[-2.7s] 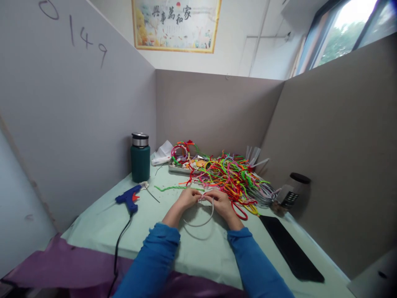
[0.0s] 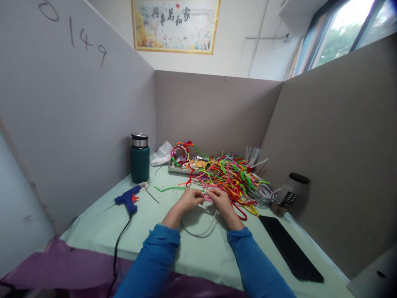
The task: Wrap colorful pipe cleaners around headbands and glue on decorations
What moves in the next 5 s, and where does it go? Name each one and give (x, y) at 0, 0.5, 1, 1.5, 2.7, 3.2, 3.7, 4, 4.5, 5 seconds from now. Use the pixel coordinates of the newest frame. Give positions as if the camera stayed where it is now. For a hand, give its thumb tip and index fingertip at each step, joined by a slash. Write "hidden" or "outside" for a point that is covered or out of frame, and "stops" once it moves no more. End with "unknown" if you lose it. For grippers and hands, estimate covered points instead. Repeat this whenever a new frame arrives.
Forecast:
thin gray headband: (198, 235) (199, 229) (198, 224) (198, 226) (200, 236) (199, 222) (198, 224) (198, 225) (199, 235) (200, 238)
light pink pipe cleaner: (207, 196) (206, 191) (201, 191) (201, 192) (209, 198) (205, 187) (201, 191) (200, 192) (206, 196) (209, 198)
left hand: (205, 200)/(205, 202) (203, 190)/(203, 193) (199, 188)/(198, 193) (198, 193)/(200, 194) (208, 200)/(208, 196) (197, 188)/(198, 189) (199, 188)/(197, 192) (198, 192)/(199, 192) (201, 198)/(203, 200) (209, 198)/(207, 195)
right hand: (206, 192)/(207, 196) (209, 189)/(206, 194) (203, 195)/(202, 194) (204, 193)/(201, 194) (206, 196)/(206, 201) (214, 186)/(212, 188) (202, 197)/(202, 198) (202, 194)/(199, 194) (209, 189)/(209, 192) (205, 197)/(205, 201)

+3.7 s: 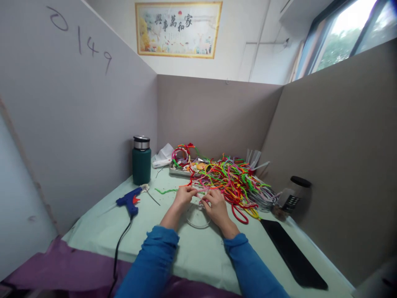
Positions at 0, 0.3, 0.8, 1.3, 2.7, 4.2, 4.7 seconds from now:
thin gray headband: (198, 227) (198, 228) (199, 238) (201, 241) (199, 231) (200, 226) (200, 226)
light pink pipe cleaner: (202, 194) (201, 195) (207, 199) (210, 201) (202, 194) stops
left hand: (199, 190)/(198, 194) (198, 194)/(200, 194) (202, 200)/(203, 203) (210, 201)/(208, 198) (200, 195)/(199, 198) (202, 189)/(196, 195) (201, 191)/(198, 197)
right hand: (203, 199)/(203, 201) (203, 197)/(200, 197) (210, 192)/(209, 194) (206, 200)/(206, 204) (206, 195)/(204, 196) (200, 198)/(202, 197) (202, 198)/(201, 201)

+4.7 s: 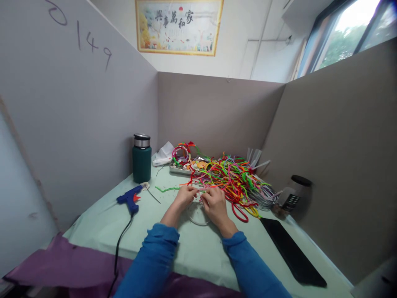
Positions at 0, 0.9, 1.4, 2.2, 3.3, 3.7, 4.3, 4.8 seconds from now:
thin gray headband: (200, 224) (201, 232) (200, 221) (199, 228) (201, 233) (200, 226) (199, 232) (200, 234)
light pink pipe cleaner: (202, 191) (210, 195) (203, 189) (202, 192) (209, 195) (206, 192) (201, 198) (203, 199)
left hand: (201, 190)/(198, 195) (209, 194)/(206, 194) (200, 187)/(197, 192) (201, 193)/(199, 195) (208, 193)/(206, 195) (201, 191)/(198, 196) (205, 195)/(200, 201) (203, 198)/(203, 203)
right hand: (202, 196)/(201, 199) (205, 197)/(205, 202) (212, 190)/(210, 191) (205, 194)/(204, 195) (205, 198)/(209, 201) (215, 188)/(213, 187) (203, 197)/(204, 199) (204, 196)/(205, 200)

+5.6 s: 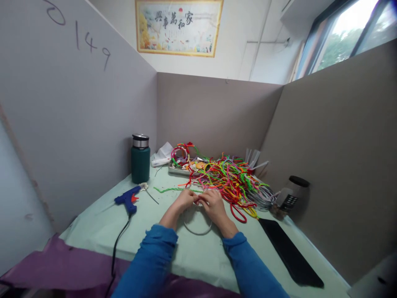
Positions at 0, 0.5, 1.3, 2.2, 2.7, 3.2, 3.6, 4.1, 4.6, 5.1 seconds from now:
thin gray headband: (198, 233) (198, 235) (195, 231) (193, 239) (193, 242) (197, 240) stops
light pink pipe cleaner: (199, 200) (200, 203) (203, 196) (206, 206) (207, 212) stops
red pipe cleaner: hidden hidden hidden hidden hidden (230, 185) (212, 199) (206, 188) (207, 192) (204, 185)
bright pink pipe cleaner: hidden hidden hidden hidden hidden hidden (209, 191) (201, 188) (201, 190) (194, 181)
left hand: (199, 198)/(198, 203) (199, 200)/(200, 197) (200, 195)/(197, 199) (203, 195)/(200, 202) (202, 206)/(200, 210) (199, 204)/(203, 201) (200, 201)/(201, 201) (199, 194)/(197, 201) (200, 192)/(203, 187) (190, 183)/(191, 185)
right hand: (201, 198)/(198, 199) (200, 200)/(200, 204) (211, 201)/(207, 199) (207, 197)/(204, 198) (224, 178)/(223, 176) (228, 176)/(227, 178) (216, 182)/(214, 185) (210, 188)/(208, 188) (217, 191)/(215, 192) (216, 190)/(213, 190)

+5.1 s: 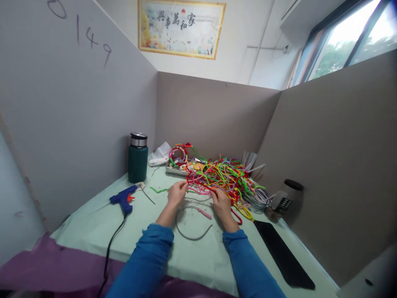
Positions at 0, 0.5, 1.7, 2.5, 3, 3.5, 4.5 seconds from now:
red pipe cleaner: (201, 185) (214, 192) (202, 193) (202, 194) (204, 195) (207, 199) (203, 207)
bright pink pipe cleaner: (191, 181) (188, 181) (175, 193) stops
left hand: (187, 184)/(188, 185) (188, 183)/(190, 180) (200, 187)/(198, 199) (204, 196)/(200, 202) (203, 203)/(199, 204) (204, 212)/(196, 212) (205, 211)/(198, 213)
right hand: (212, 191)/(209, 191) (217, 185)/(216, 185) (207, 188)/(206, 193) (205, 188)/(206, 196) (204, 189)/(208, 197) (211, 187)/(214, 196) (223, 185)/(223, 185)

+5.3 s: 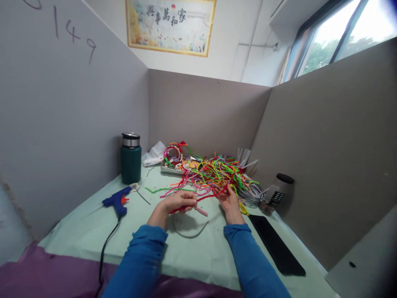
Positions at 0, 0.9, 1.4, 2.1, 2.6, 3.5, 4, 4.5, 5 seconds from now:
thin gray headband: (188, 237) (189, 236) (188, 237) (191, 238) (190, 239) (190, 241) (194, 236) (194, 225) (193, 223)
light pink pipe cleaner: (201, 211) (200, 210) (201, 211) (200, 207) (199, 207) (201, 207) (203, 197) (201, 189) (199, 190)
red pipe cleaner: (202, 199) (197, 194) (197, 194) (198, 196) (200, 194) (201, 193) (205, 190) (209, 192) (209, 194)
left hand: (198, 202)/(195, 206) (198, 195)/(195, 201) (198, 193)/(190, 202) (190, 203)/(193, 204) (193, 198)/(190, 206) (197, 203)/(191, 207) (200, 195)/(194, 197) (197, 187)/(195, 189) (195, 186)/(189, 192)
right hand: (227, 180)/(226, 185) (197, 190)/(201, 198) (196, 191)/(199, 198) (196, 192)/(201, 199) (197, 193)/(201, 200) (196, 194)/(201, 201) (200, 189)/(201, 194) (198, 191)/(200, 197) (194, 195)/(195, 199)

